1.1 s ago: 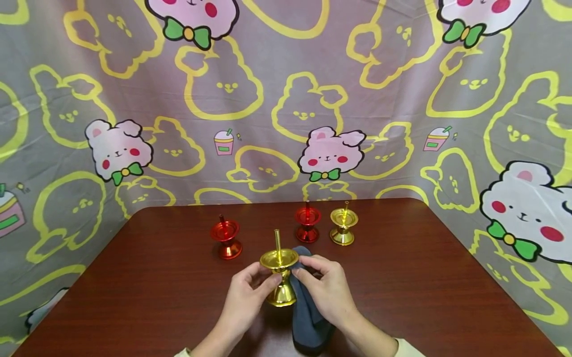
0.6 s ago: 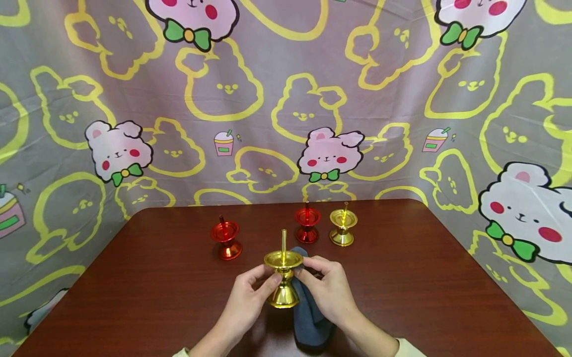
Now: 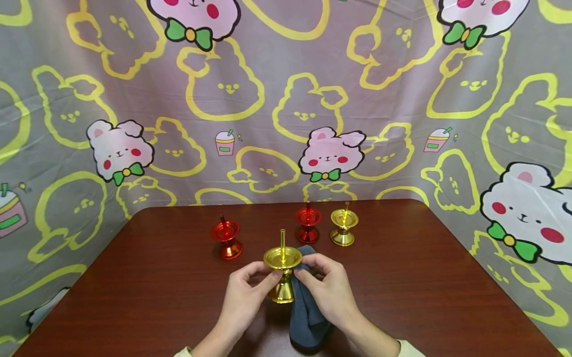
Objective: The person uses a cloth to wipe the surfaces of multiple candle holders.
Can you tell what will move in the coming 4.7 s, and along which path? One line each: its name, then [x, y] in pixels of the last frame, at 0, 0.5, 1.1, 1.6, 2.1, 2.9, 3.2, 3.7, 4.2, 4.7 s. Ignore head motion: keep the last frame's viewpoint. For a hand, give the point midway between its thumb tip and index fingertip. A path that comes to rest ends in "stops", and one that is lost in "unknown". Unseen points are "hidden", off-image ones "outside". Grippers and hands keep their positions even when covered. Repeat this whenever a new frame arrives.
gold candle holder: [282, 273] [281, 276] [285, 280] [279, 269] [272, 252] [272, 230] stops
dark blue-gray cloth: [308, 302] [309, 303] [310, 303] [311, 301] [312, 301] [312, 306] [311, 305] [314, 304] [321, 304] [344, 301]
left hand: [281, 272] [281, 274] [286, 275] [279, 266] [272, 250] [271, 230] [270, 227] [266, 236] [295, 241] [305, 227]
right hand: [294, 270] [291, 268] [292, 267] [302, 266] [309, 272] [305, 284] [304, 284] [313, 280] [326, 280] [350, 281]

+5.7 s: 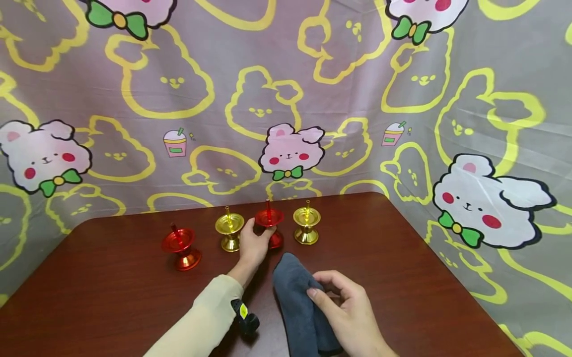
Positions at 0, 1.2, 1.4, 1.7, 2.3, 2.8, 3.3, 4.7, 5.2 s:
red candle holder: [270, 227] [235, 308] [235, 306] [238, 310] [241, 308] [241, 311] [243, 320] [239, 317] [236, 316]
dark blue-gray cloth: [302, 307] [267, 312] [267, 311] [268, 312] [274, 319] [275, 321] [276, 322] [275, 321] [270, 317]
left hand: [270, 224] [240, 297] [242, 295] [245, 298] [252, 297] [250, 300] [251, 305] stops
right hand: [307, 287] [259, 280] [256, 281] [255, 291] [254, 300] [255, 302] [262, 302] [257, 304] [256, 302]

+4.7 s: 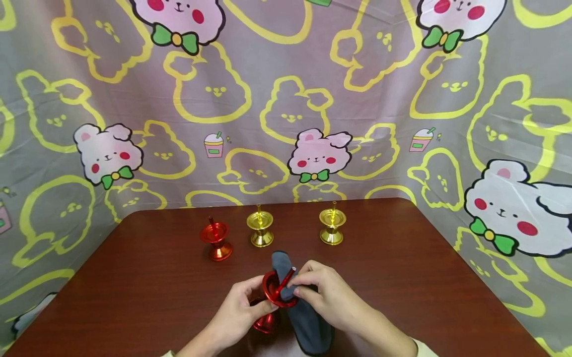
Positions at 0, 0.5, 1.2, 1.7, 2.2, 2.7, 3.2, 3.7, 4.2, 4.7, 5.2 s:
left hand: [283, 294] [284, 295] [281, 289] [283, 301] [282, 289] [280, 285] [271, 289] [275, 286] [285, 290] [274, 289] [277, 291]

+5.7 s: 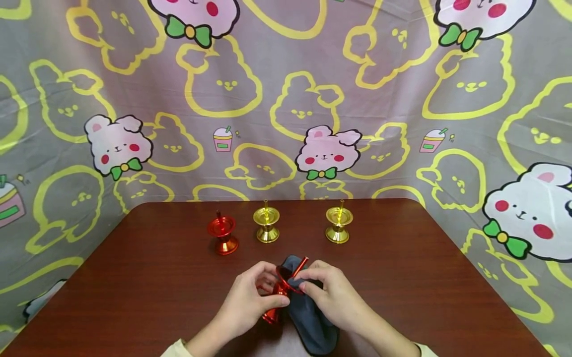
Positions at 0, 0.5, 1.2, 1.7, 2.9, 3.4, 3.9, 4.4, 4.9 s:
red candle holder: [281, 292] [280, 290] [281, 299] [280, 295] [284, 274] [287, 277] stops
left hand: [285, 288] [284, 281] [283, 292] [286, 286] [279, 266] [283, 272] [286, 278] stops
right hand: [294, 285] [297, 282] [295, 290] [293, 287] [303, 264] [300, 270] stops

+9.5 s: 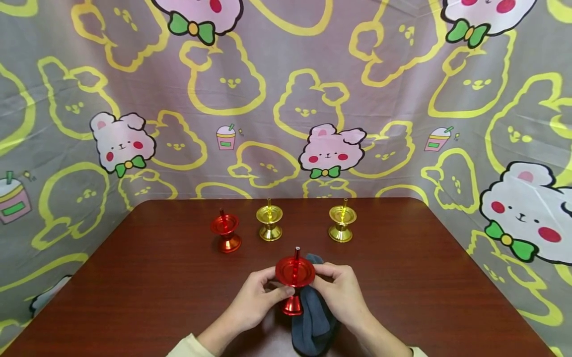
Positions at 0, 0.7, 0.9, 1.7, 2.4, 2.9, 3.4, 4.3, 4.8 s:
left hand: [296, 284] [295, 278] [293, 277] [291, 278] [292, 278] [288, 279] [287, 275] [290, 280] [289, 281]

